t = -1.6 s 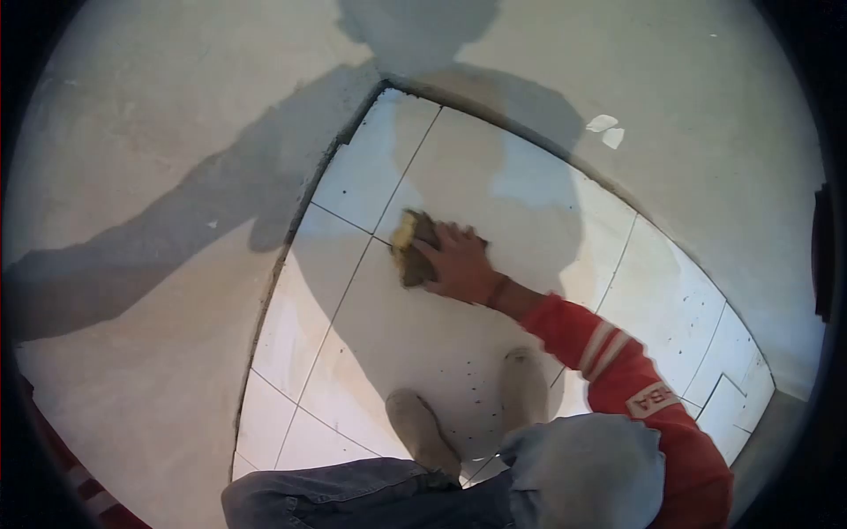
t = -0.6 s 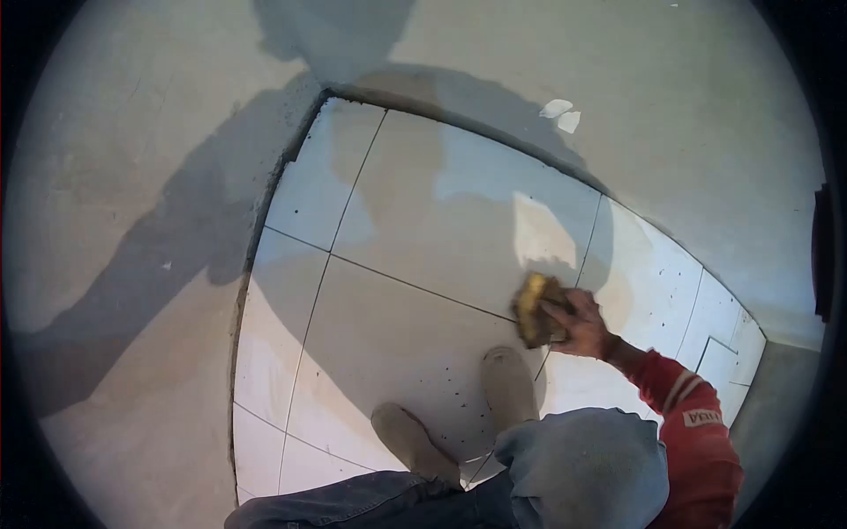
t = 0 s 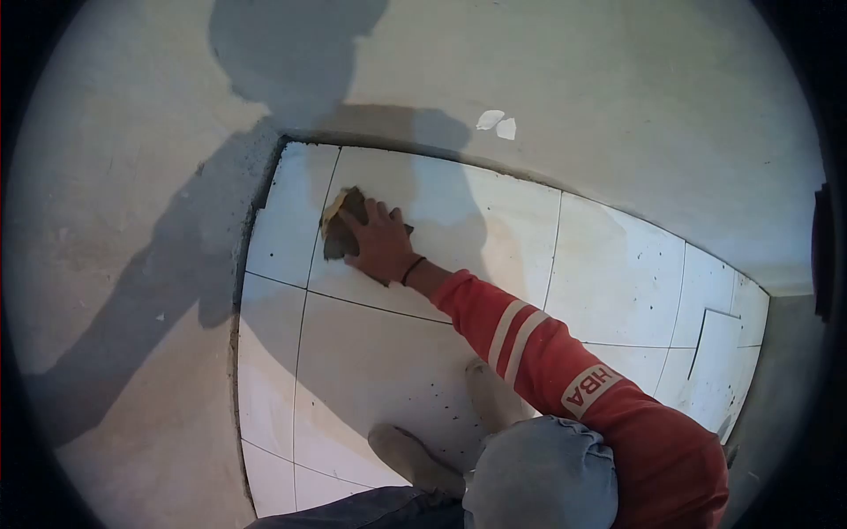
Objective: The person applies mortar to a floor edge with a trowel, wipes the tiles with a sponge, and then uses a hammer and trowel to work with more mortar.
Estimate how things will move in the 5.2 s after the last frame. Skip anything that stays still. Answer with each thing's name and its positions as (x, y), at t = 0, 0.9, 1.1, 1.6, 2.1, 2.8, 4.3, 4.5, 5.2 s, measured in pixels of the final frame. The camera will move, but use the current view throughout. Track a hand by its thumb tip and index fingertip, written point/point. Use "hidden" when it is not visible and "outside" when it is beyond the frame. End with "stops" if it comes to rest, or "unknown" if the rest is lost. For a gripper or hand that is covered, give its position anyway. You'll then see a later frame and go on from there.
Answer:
dirty yellow sponge: (352, 227) (417, 307) (463, 300) (557, 270) (554, 239) (452, 258) (667, 435) (691, 376) (585, 228)
right hand: (353, 261)/(347, 214) (427, 342)/(424, 291) (460, 340)/(468, 286) (546, 292)/(564, 255) (541, 261)/(564, 227) (442, 299)/(452, 248) (670, 427)/(680, 431) (681, 381)/(704, 367) (572, 252)/(589, 224)

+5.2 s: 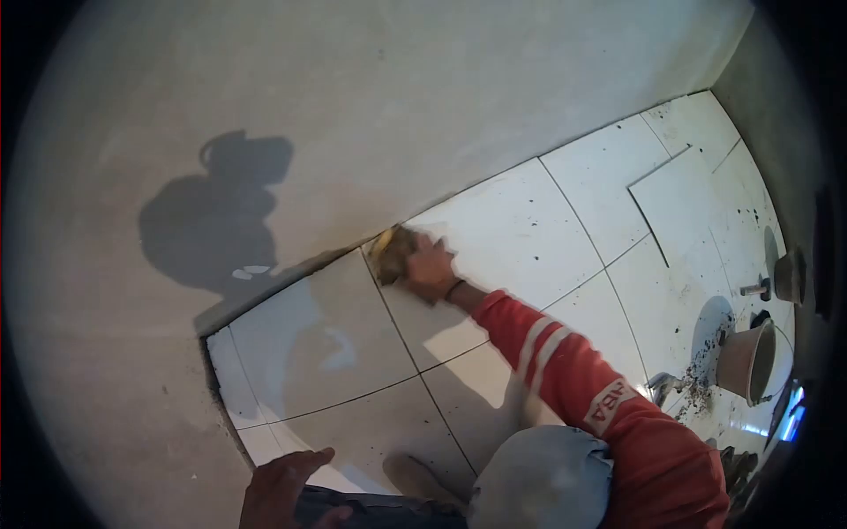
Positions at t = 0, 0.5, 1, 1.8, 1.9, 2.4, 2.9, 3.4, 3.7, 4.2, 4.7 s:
dirty yellow sponge: (397, 257) (535, 202) (423, 289) (383, 267) (426, 242) (446, 318) (377, 294) (421, 388) (428, 314) (606, 284) (522, 217)
left hand: (341, 507)/(322, 456) (381, 464)/(362, 406) (376, 470)/(361, 419) (410, 461)/(393, 404) (405, 469)/(386, 411) (401, 487)/(399, 428) (409, 474)/(387, 415) (391, 481)/(371, 424) (379, 483)/(364, 429) (390, 479)/(369, 424) (389, 462)/(367, 407)
right hand: (399, 285)/(401, 249) (518, 214)/(543, 188) (432, 319)/(426, 277) (389, 294)/(385, 256) (431, 266)/(433, 229) (455, 346)/(459, 309) (377, 327)/(377, 285) (426, 417)/(414, 374) (434, 348)/(435, 302) (589, 305)/(612, 272) (517, 240)/(532, 209)

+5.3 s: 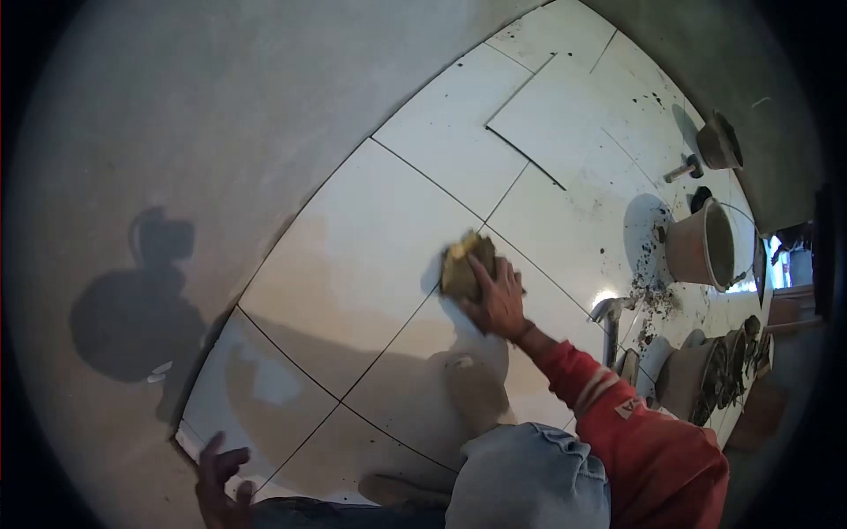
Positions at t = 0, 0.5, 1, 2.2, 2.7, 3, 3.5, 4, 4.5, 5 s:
dirty yellow sponge: (468, 268) (471, 219) (620, 189) (615, 349) stops
wooden-handled trowel: (627, 372) (627, 372) hidden (617, 390) (604, 386) (660, 348) (689, 303) (694, 287) (720, 224) (719, 258)
dark-handled claw hammer: hidden hidden hidden (627, 446) (627, 446) (627, 446) (627, 446) (615, 442) (681, 480) hidden
left hand: (256, 485)/(229, 443) (336, 482)/(340, 473) (382, 453)/(388, 440) (685, 392)/(662, 313) (682, 307)/(674, 290) (691, 334)/(679, 315) (693, 329)/(682, 334) (713, 300)/(709, 296) (726, 242)/(720, 236) (728, 255)/(724, 257)
right hand: (459, 299)/(471, 253) (467, 254)/(475, 208) (605, 205)/(626, 183) (615, 365)/(626, 360) (598, 415)/(610, 413) (655, 368)/(661, 369) (684, 343)/(696, 341) (628, 446)/(614, 450) (673, 472)/(678, 480) unknown

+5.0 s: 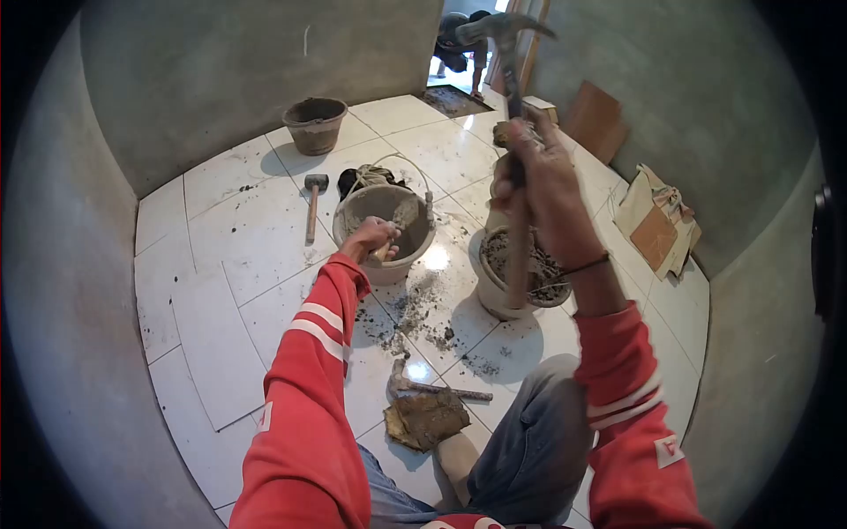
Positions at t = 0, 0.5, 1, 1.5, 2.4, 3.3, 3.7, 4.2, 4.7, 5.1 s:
wooden-handled trowel: (400, 222) (382, 215) (380, 216) (381, 222) (384, 221) (383, 217) (386, 214) (388, 205) stops
dark-handled claw hammer: (513, 139) (420, 159) (418, 172) (412, 188) (419, 179) (426, 182) (430, 173) (427, 177) (420, 218) (418, 204)
left hand: (395, 228)/(395, 236) (385, 238)/(380, 238) (381, 235)/(382, 240) (382, 237)/(384, 244) (385, 236)/(384, 245) (379, 240)/(364, 235) (381, 237)/(364, 233) (384, 232)/(371, 231) (385, 236)/(376, 240) (384, 232)/(378, 232)
right hand: (509, 132)/(501, 126) (431, 204)/(431, 172) (429, 210)/(426, 181) (422, 233)/(415, 207) (430, 216)/(426, 186) (438, 224)/(431, 192) (441, 218)/(436, 187) (437, 225)/(430, 192) (430, 235)/(423, 206) (428, 227)/(421, 200)

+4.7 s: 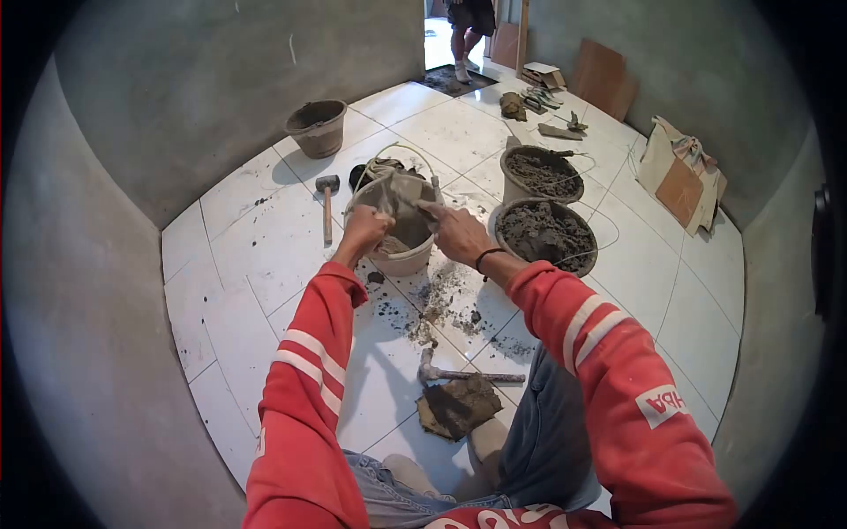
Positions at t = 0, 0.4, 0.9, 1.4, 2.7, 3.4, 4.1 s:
dirty yellow sponge: (459, 406) (459, 406) (459, 406) (459, 406) (459, 406) (448, 409) (531, 417)
wooden-handled trowel: (388, 205) (387, 199) (387, 207) (395, 214) (405, 205) (382, 229) (382, 243)
dark-handled claw hammer: (420, 206) (414, 193) (414, 214) (418, 217) (604, 398) (602, 388) (602, 388)
mortar-stained hammer: (463, 376) (463, 376) (463, 376) (463, 376) (463, 376) (463, 376) (482, 368)
left hand: (393, 228)/(385, 233) (390, 225)/(384, 226) (393, 227)/(389, 232) (391, 228)/(390, 231) (409, 222)/(403, 230) (398, 247)/(382, 242) (466, 372)/(470, 362)
right hand: (434, 222)/(422, 194) (429, 215)/(419, 188) (429, 227)/(416, 197) (429, 226)/(435, 206) (599, 417)/(607, 411) (463, 419)/(448, 401) (538, 432)/(529, 406)

